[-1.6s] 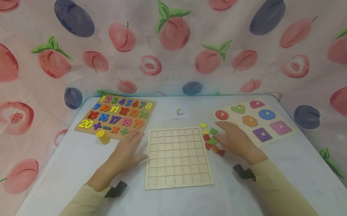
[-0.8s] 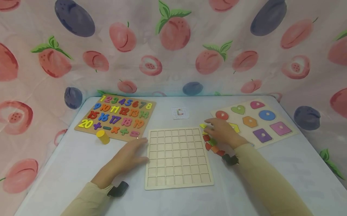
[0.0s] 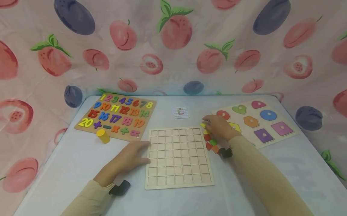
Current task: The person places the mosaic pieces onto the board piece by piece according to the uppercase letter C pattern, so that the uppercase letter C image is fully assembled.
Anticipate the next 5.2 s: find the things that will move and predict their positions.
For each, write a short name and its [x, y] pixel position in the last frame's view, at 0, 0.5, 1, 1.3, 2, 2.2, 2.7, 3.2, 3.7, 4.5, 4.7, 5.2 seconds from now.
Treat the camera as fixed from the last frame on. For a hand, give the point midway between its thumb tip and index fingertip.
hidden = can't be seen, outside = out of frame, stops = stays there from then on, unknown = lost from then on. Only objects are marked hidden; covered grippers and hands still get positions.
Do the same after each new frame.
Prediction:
yellow mosaic piece: [203, 125] [202, 125] [202, 125] [202, 125] [205, 122] [203, 124] [199, 127] [195, 131] [188, 135] [183, 137] stops
right hand: [205, 123] [203, 123] [203, 124] [203, 124] [204, 122] [203, 122] [200, 126] [194, 130] [188, 133] [182, 135] stops

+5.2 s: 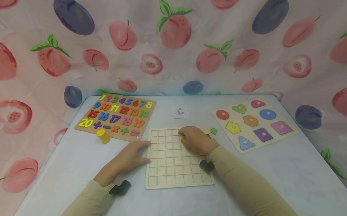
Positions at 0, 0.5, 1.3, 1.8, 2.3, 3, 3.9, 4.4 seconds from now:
right hand: [181, 136] [183, 135] [197, 132] [206, 134] stops

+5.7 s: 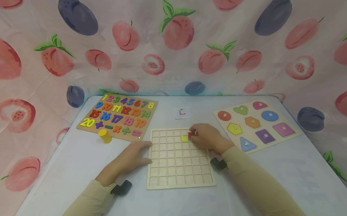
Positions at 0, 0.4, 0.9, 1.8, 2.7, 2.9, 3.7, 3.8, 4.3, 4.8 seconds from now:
red square mosaic piece: [191, 135] [184, 136] [180, 138] stops
right hand: [191, 134] [185, 135] [180, 136] [177, 137] [179, 134] [185, 132] [205, 131] stops

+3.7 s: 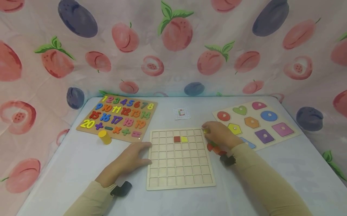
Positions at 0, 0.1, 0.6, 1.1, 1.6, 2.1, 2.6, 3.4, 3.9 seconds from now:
yellow mosaic piece: [206, 130] [206, 130] [206, 132] [207, 132] [208, 131] [208, 131] [204, 130] [187, 132] [177, 135]
right hand: [205, 131] [205, 132] [207, 133] [207, 132] [206, 131] [206, 131] [202, 130] [186, 132] [176, 134]

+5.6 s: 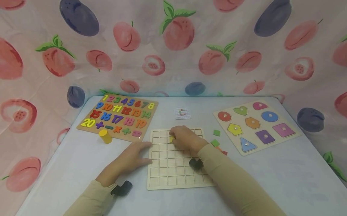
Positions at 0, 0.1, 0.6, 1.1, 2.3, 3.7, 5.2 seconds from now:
green square mosaic piece: [217, 133] [217, 133] [217, 133] [217, 133] [217, 133] [212, 135] [181, 142]
right hand: [172, 136] [172, 136] [172, 139] [177, 135] [215, 133] [213, 133] [181, 143]

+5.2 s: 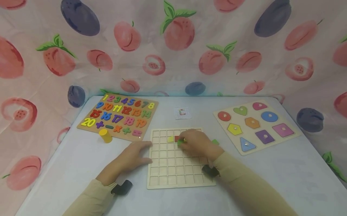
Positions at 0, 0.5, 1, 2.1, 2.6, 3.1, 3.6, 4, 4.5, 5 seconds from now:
green square mosaic piece: [181, 142] [172, 145] stops
right hand: [181, 143] [173, 146] [172, 145] [171, 146] [175, 142] [197, 135] [214, 138] stops

